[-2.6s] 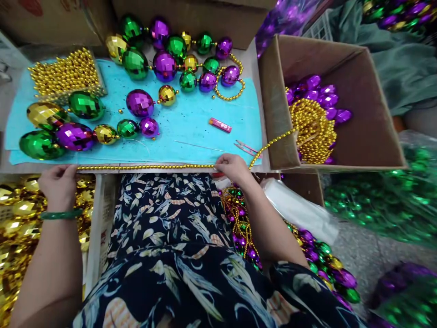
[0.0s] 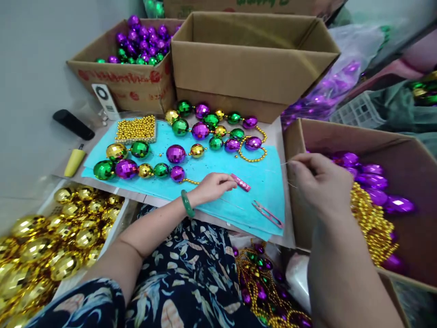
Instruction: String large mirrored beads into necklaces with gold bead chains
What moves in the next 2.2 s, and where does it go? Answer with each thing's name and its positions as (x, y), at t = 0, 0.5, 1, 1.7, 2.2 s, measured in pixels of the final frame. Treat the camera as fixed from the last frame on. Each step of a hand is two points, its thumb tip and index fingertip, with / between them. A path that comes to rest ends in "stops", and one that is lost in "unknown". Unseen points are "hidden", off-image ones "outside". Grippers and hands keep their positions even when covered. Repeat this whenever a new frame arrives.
gold bead chain: (194, 182) (218, 191) stops
pink thread snips: (268, 214) (268, 214) (260, 208) (229, 192) (230, 194)
left hand: (235, 183)/(234, 189) (243, 173)/(241, 177) (229, 170)/(228, 174) (225, 173)/(229, 164) (228, 177)/(231, 168)
right hand: (288, 162)/(284, 163) (262, 166)/(260, 169) (261, 208)/(263, 204) (232, 196)/(230, 188) (236, 183)/(222, 187)

